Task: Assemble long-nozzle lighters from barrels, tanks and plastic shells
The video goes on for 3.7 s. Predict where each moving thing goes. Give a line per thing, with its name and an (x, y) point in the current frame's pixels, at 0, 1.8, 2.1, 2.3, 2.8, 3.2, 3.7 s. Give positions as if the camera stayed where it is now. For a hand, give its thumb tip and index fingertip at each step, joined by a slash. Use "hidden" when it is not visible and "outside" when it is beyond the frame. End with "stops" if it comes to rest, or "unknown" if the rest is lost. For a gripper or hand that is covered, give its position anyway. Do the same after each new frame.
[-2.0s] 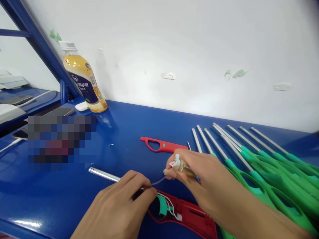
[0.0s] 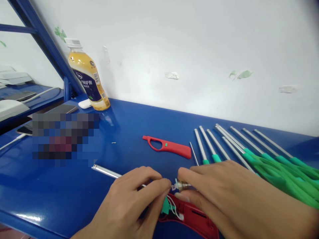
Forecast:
red lighter body with metal barrel: (164, 207) hidden hidden (164, 196) (164, 195) (162, 193) (162, 193)
small fuel tank with valve: (183, 185) (188, 197) (182, 197) (180, 195) (176, 194) stops
right hand: (191, 196)/(187, 203) (197, 201)/(193, 202) (188, 199)/(188, 202) (186, 200)/(187, 203) (182, 202)/(182, 204) (183, 203)/(183, 203) (181, 200)/(182, 205)

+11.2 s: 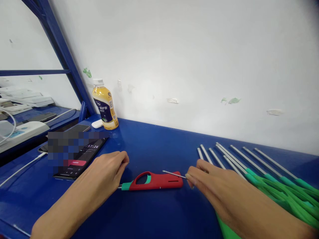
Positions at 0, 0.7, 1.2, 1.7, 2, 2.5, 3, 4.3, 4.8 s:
red lighter body with metal barrel: (147, 181) (147, 181) (147, 181) (147, 181) (147, 181) (147, 181) (147, 181) (149, 182) (154, 185)
screwdriver with translucent handle: (188, 178) (188, 183) (188, 182) (192, 183) (199, 184) (210, 189) hidden (208, 164) (216, 172)
tiny silver screw: hidden (150, 170) (153, 175) (153, 173) (152, 172) (155, 186) hidden hidden hidden
left hand: (127, 161)/(125, 169) (150, 168)/(151, 171) (157, 169)/(158, 175) (153, 168)/(153, 172) (153, 167)/(155, 169) (158, 183)/(166, 176) (161, 186)/(177, 175) (182, 179)/(190, 183) (187, 181)/(195, 185)
right hand: (200, 179)/(194, 190) (192, 181)/(189, 189) (194, 183)/(187, 188) (190, 184)/(183, 187) (189, 188)/(183, 187) (197, 195)/(224, 197) unknown

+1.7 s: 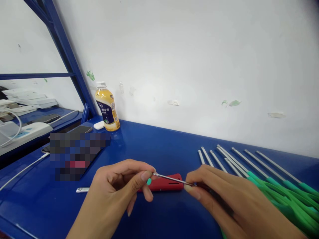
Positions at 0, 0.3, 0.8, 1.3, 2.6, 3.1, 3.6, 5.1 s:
red lighter body with metal barrel: (152, 184) (152, 184) (152, 184) (152, 184) (153, 184) (158, 188) (174, 191) (176, 190)
screwdriver with translucent handle: (192, 185) (198, 186) (209, 191) hidden (208, 166) (216, 174) (211, 184) (209, 177)
tiny silver screw: (154, 174) (152, 173) (155, 187) hidden hidden hidden hidden hidden
left hand: (154, 169)/(153, 173) (154, 168)/(156, 171) (158, 184)/(167, 177) (162, 188)/(177, 177) (182, 182)/(190, 185) (187, 183)/(195, 187) (188, 187)/(192, 195) (186, 199)/(185, 192)
right hand: (190, 186)/(183, 189) (190, 190)/(184, 189) (197, 196)/(224, 199) unknown

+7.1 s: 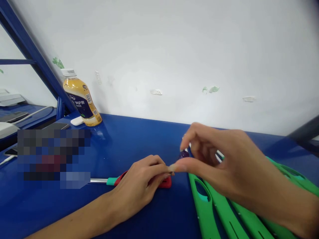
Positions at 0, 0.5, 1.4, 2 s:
screwdriver with translucent handle: (183, 156) (176, 161) (177, 166) (179, 157)
right hand: (172, 157)/(189, 157) (174, 155)/(171, 157) (171, 158)/(182, 157) (173, 155)/(179, 153)

